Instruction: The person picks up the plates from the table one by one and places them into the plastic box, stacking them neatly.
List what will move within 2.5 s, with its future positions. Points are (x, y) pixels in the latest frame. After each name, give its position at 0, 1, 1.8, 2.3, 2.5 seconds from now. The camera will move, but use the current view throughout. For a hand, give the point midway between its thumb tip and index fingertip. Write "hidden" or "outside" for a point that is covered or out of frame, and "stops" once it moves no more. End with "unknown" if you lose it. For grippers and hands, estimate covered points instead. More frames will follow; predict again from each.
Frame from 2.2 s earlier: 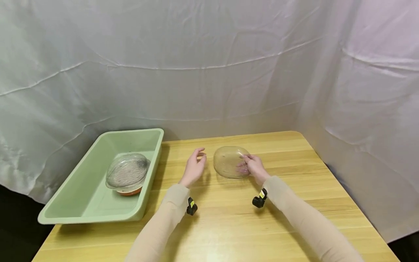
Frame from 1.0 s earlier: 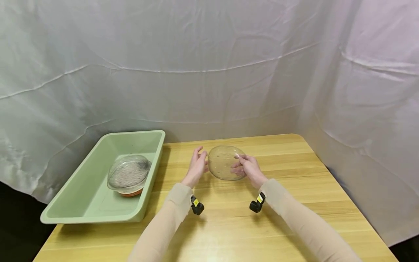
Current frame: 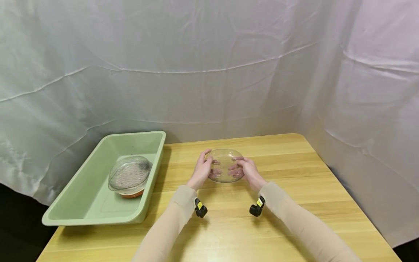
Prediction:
clear textured plate: (225, 165) (220, 165) (213, 160) (206, 155) (203, 154)
left hand: (213, 153) (208, 155) (200, 150) (193, 145) (191, 144)
right hand: (235, 160) (231, 159) (230, 156) (229, 157) (227, 158)

